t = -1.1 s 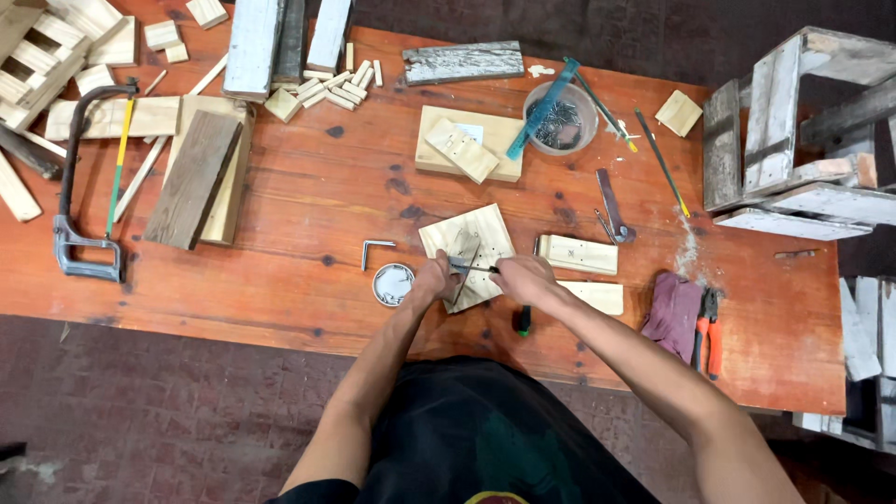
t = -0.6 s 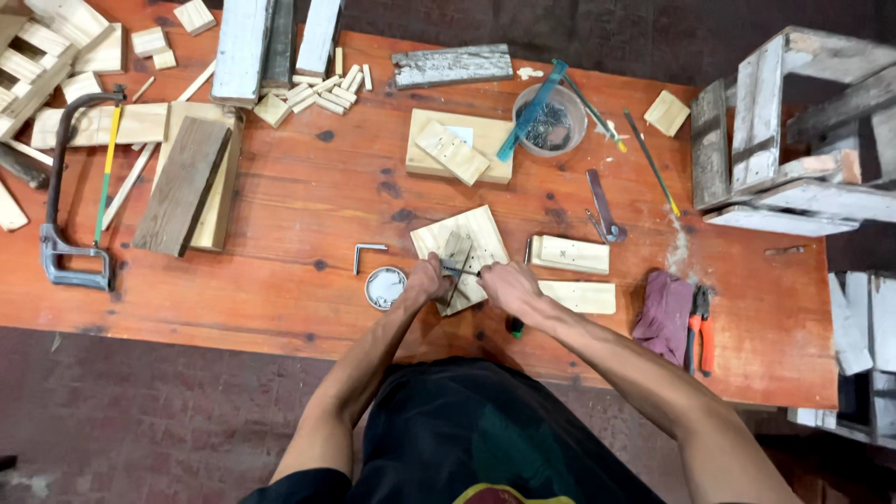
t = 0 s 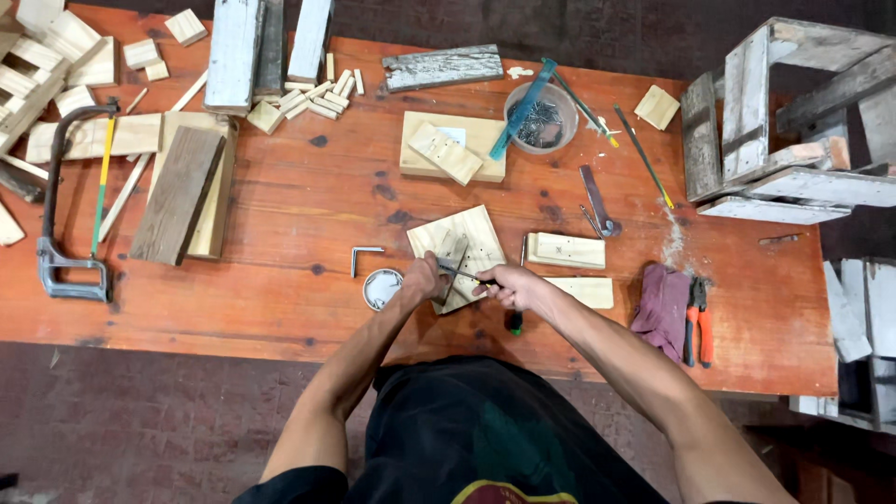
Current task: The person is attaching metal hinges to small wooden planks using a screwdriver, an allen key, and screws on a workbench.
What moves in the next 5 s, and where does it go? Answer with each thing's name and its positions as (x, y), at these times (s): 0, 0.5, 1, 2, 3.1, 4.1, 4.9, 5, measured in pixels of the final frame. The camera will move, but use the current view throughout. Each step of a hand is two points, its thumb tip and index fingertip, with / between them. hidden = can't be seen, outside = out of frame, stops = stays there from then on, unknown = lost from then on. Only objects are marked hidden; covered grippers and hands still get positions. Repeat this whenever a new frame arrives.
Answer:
small wooden plank with metal hinge: (449, 266) (445, 268) (457, 272) (501, 295) (566, 295) (559, 297) stops
black and yellow screwdriver: (483, 281) (493, 283) (483, 298) (473, 305) stops
small plain wooden plank: (578, 291) (578, 291) (578, 291) (582, 291) (560, 324) (469, 309) (471, 242) (465, 247)
left hand: (453, 277)/(430, 263) (451, 277)/(431, 264) (459, 266)/(451, 272) (494, 308)/(490, 295) (550, 284)/(551, 272) (429, 305)/(442, 277) (396, 279)/(403, 274) (394, 279)/(401, 275)
right hand: (478, 274)/(477, 294) (489, 270)/(485, 283) (469, 309)/(483, 303) (550, 315)/(550, 276) (550, 342)/(539, 308) (459, 327)/(461, 290) (458, 261)/(454, 226) (453, 264)/(446, 232)

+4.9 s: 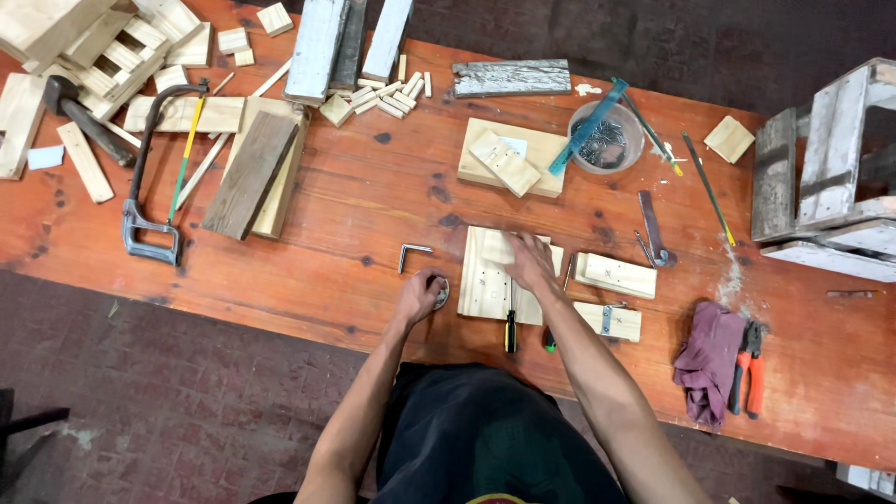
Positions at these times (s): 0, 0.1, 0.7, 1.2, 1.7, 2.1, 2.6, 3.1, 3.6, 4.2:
small plain wooden plank: (521, 252) (514, 256) (495, 277) stops
L-shaped metal hinge bracket: (409, 248) (409, 248) (409, 248) (408, 249) (407, 254) (451, 253) (484, 266) (498, 274) stops
left hand: (441, 278)/(448, 275) (439, 278)/(446, 276) (406, 268)/(397, 265) (400, 266)/(396, 270) (394, 257)/(393, 264) (437, 250)/(434, 254) (480, 257)/(478, 254) (495, 263)/(495, 254) (488, 284)/(490, 257) (487, 282)/(487, 260)
right hand: (504, 270)/(504, 234) (498, 272)/(495, 239) (475, 293)/(473, 261) (466, 289)/(468, 268) (496, 288)/(507, 273) (514, 292)/(521, 293) (513, 294)/(520, 291) (499, 291)/(503, 275) (496, 291)/(500, 269) (497, 289)/(499, 266)

